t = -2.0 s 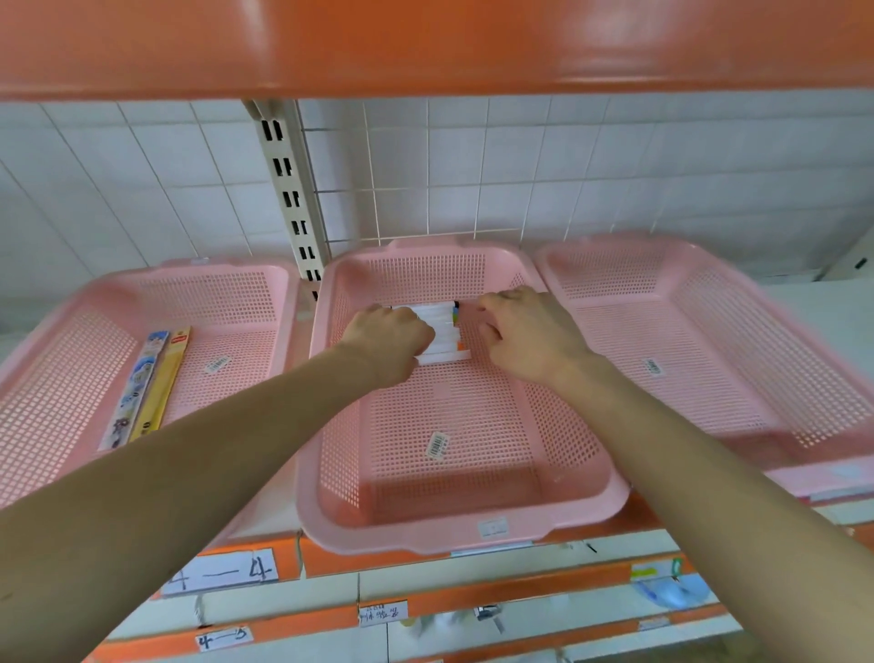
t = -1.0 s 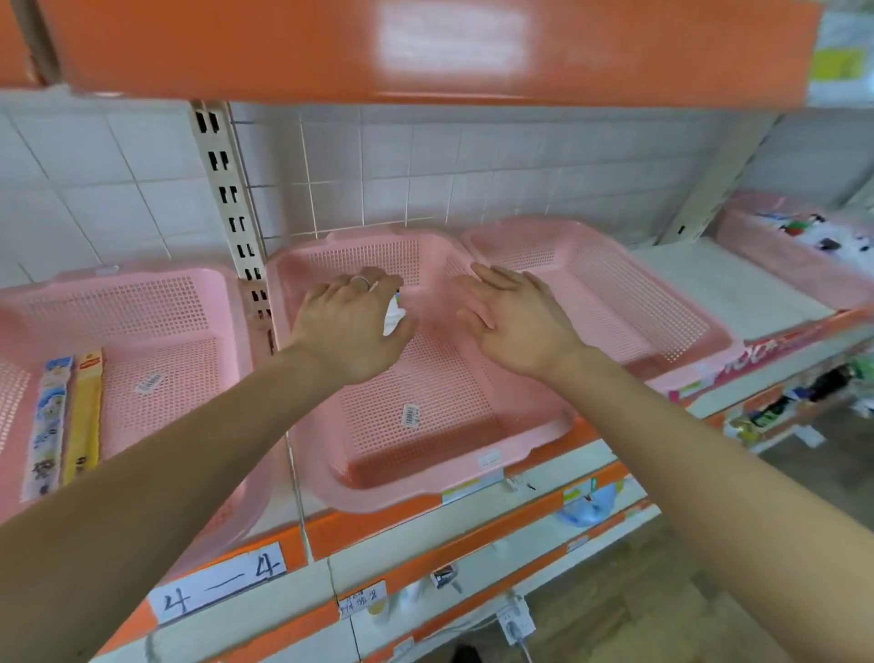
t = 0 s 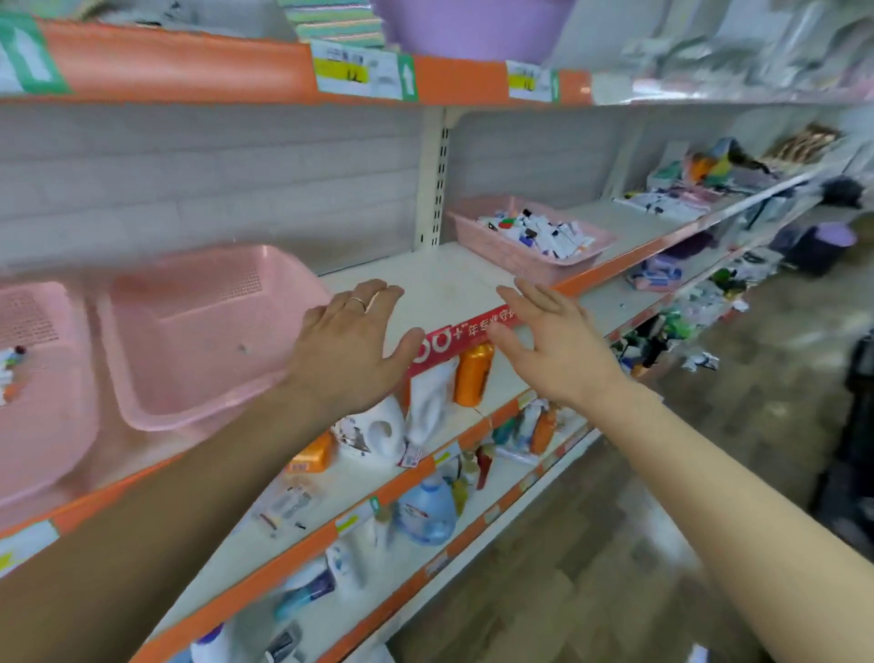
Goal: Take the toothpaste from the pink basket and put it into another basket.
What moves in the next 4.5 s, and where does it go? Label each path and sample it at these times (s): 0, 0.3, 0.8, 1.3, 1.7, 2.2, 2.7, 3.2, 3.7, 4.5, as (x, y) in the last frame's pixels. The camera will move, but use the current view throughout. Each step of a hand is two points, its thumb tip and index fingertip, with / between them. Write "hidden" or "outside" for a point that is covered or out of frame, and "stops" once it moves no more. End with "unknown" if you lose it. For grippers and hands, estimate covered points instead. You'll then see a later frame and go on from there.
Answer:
white marker with green end: hidden hidden hidden hidden hidden hidden hidden hidden (562, 254) (549, 225)
small red and white eraser: hidden hidden hidden hidden hidden hidden hidden hidden (531, 231) (538, 208)
left hand: (417, 330)/(392, 297) (511, 302)/(488, 275) (525, 244)/(509, 236) (519, 232)/(504, 230) (510, 231)/(493, 234) (517, 239)/(500, 233) (519, 245)/(501, 244) (540, 258)/(511, 249) (538, 255)/(515, 224) (522, 230)/(521, 223)
right hand: (493, 323)/(499, 282) (567, 303)/(573, 274) (564, 237)/(569, 223) (548, 236)/(542, 238) (530, 253)/(548, 238) (538, 241)/(547, 235) (535, 256)/(527, 242) (535, 256)/(531, 244) (532, 238)/(528, 231) (539, 214)/(531, 198)

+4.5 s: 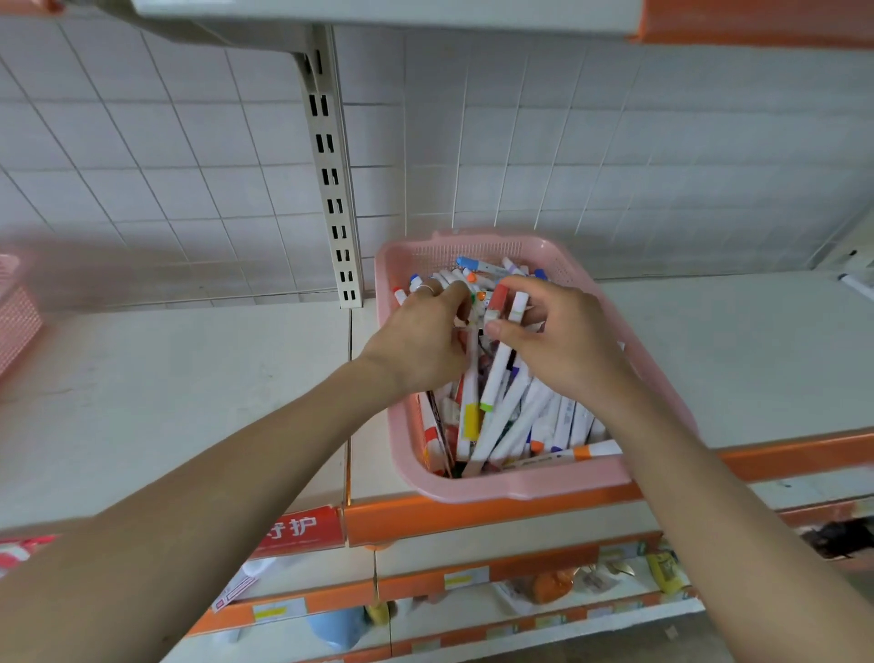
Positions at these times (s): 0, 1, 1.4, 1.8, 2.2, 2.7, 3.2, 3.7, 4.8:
white marker with green end: (504, 351) (510, 393) (531, 378) (514, 346) (526, 352) (521, 345) (456, 312) outside outside
black and white pen refill packet: hidden hidden hidden (464, 258) (491, 321) (490, 339) (363, 302) outside outside
small red and white eraser: (496, 303) (483, 335) (516, 316) (515, 290) (515, 296) (501, 319) (375, 281) outside outside
small red and white eraser: hidden hidden (416, 259) (470, 333) (435, 329) (388, 323) (335, 317) outside outside
left hand: (452, 337)/(462, 319) (463, 248)/(470, 286) (402, 228)/(413, 255) (497, 283)/(502, 316) (481, 296)/(470, 322) (499, 294)/(497, 318) (364, 263)/(384, 272) outside outside
right hand: (486, 320)/(492, 275) (490, 340)/(477, 306) (520, 334)/(511, 294) (517, 312)/(510, 263) (503, 318)/(500, 275) (504, 328)/(502, 271) (449, 274)/(462, 230) outside outside

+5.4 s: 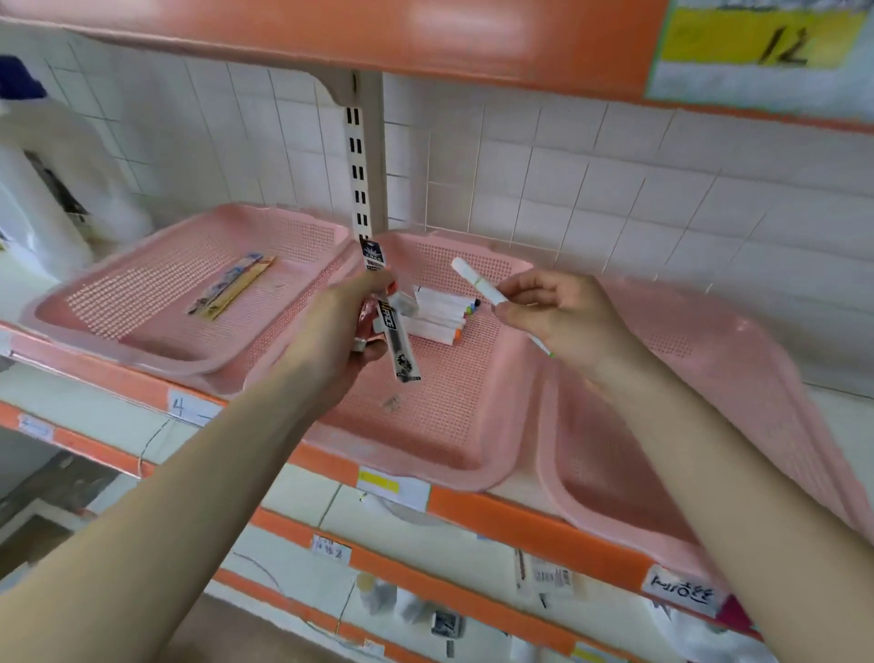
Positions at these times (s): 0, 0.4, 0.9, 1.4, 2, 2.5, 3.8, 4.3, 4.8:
white marker with green end: (501, 303) (385, 326) (385, 346) (414, 330) stops
black and white pen refill packet: (389, 314) (345, 277) (330, 294) (333, 292) (433, 308) (514, 334) (454, 303) (339, 253) (252, 272)
small red and white eraser: (402, 301) (349, 266) (332, 282) (336, 281) (442, 298) (601, 287) hidden (596, 343) (596, 343)
small red and white eraser: (365, 323) (310, 276) (294, 291) (295, 288) (398, 308) (487, 332) hidden (272, 277) (123, 272)
small red and white eraser: hidden (326, 279) (305, 296) (309, 292) (414, 309) hidden (432, 308) (290, 281) (145, 271)
left hand: (393, 277)/(393, 292) (339, 241)/(344, 251) (331, 264)/(313, 278) (334, 260)/(316, 276) (438, 279)/(442, 295) (527, 307)/(526, 315) (453, 270)/(451, 288) (285, 263)/(283, 267) (127, 258)/(137, 253)
right hand: (496, 310)/(495, 294) (393, 332)/(384, 326) (404, 349)/(398, 351) (375, 299)/(372, 292) (457, 304)/(433, 261) (605, 306)/(611, 285) (478, 279)/(475, 310) (337, 260)/(334, 279) (262, 283)/(245, 279)

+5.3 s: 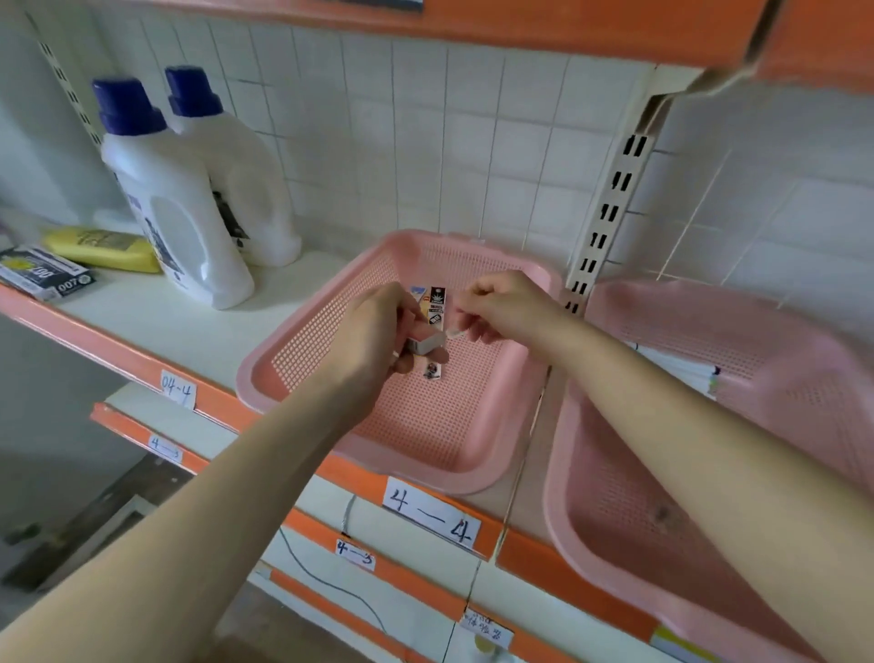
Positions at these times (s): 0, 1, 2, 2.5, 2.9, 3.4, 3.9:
small red and white eraser: (406, 332) outside outside outside outside outside outside
small red and white eraser: (427, 342) hidden outside outside outside outside outside
left hand: (404, 314)/(420, 313) outside outside outside outside outside outside
right hand: (458, 305)/(457, 318) outside outside outside outside outside outside

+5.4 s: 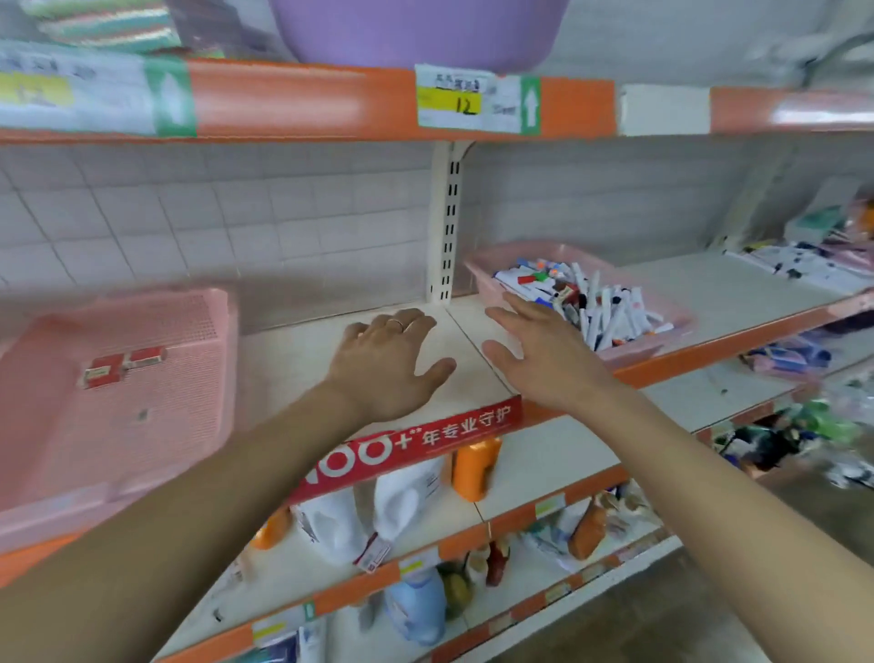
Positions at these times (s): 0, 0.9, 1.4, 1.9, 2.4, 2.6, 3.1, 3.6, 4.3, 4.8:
white marker with purple end: hidden hidden hidden (582, 285) (599, 258) (601, 271) (599, 255) (535, 287) (115, 453) outside
pair of white markers with yellow and pink ends: hidden (574, 323) (580, 312) (586, 302) (591, 292) (584, 289) (565, 264) (472, 296) outside outside
red eraser with cream label: hidden hidden (573, 288) (567, 296) (577, 267) (583, 266) (577, 246) (484, 274) outside outside
left hand: (451, 357)/(431, 319) (573, 319)/(546, 320) (612, 322)/(571, 327) (604, 332)/(584, 328) (592, 295)/(592, 313) (586, 290)/(580, 313) (573, 237)/(571, 263) (470, 261)/(478, 285) outside outside
right hand: (483, 339)/(488, 305) (610, 318)/(605, 294) (607, 291)/(592, 277) (577, 294)/(571, 294) (580, 269)/(583, 266) (588, 269)/(584, 262) (588, 245)/(582, 244) (532, 278)/(524, 267) (128, 436)/(78, 444) outside

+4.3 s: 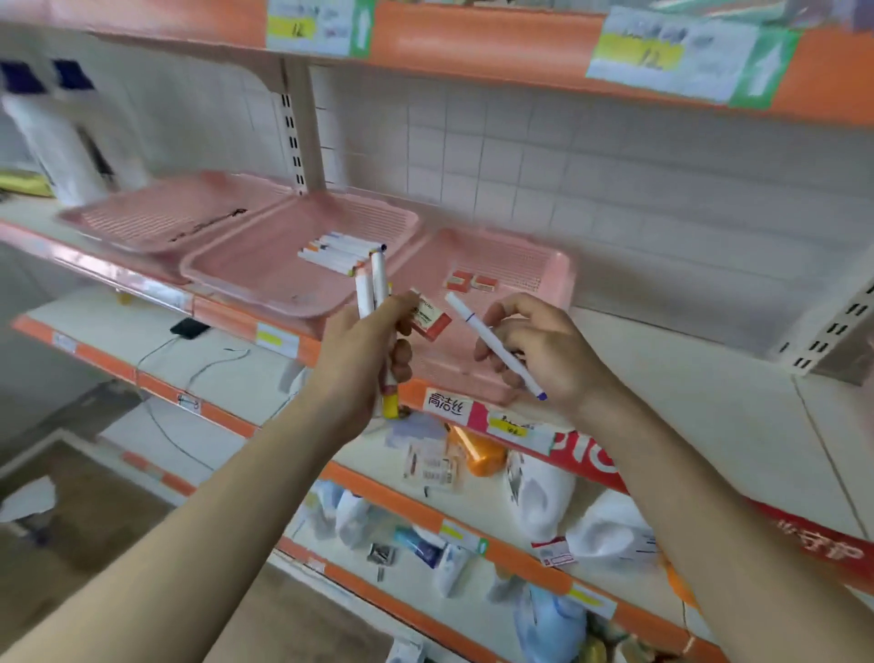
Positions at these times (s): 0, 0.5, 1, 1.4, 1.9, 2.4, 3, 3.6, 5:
white marker with purple end: (496, 346) (389, 290) (423, 256) (376, 240) (335, 256) (327, 285) (341, 280) stops
pair of white markers with yellow and pink ends: (377, 332) (287, 300) (312, 241) (267, 200) (246, 193) (241, 208) (261, 211) (329, 222) (276, 223)
red eraser with cream label: (427, 317) (327, 283) (346, 230) (293, 193) (261, 183) (256, 199) (278, 198) (452, 261) (384, 227)
left hand: (416, 297)/(406, 324) (315, 267)/(311, 290) (340, 218)/(332, 233) (300, 186)/(295, 192) (275, 181)/(270, 190) (268, 198)/(266, 211) (286, 199)/(289, 216) (360, 201)/(360, 224) (303, 211)/(300, 228)
right hand: (507, 339)/(484, 327) (393, 298)/(381, 279) (418, 260)/(413, 243) (363, 235)/(354, 225) (314, 245)/(316, 238) (312, 268)/(311, 267) (296, 220)/(302, 202) (467, 271)/(470, 266) (311, 222)/(314, 219)

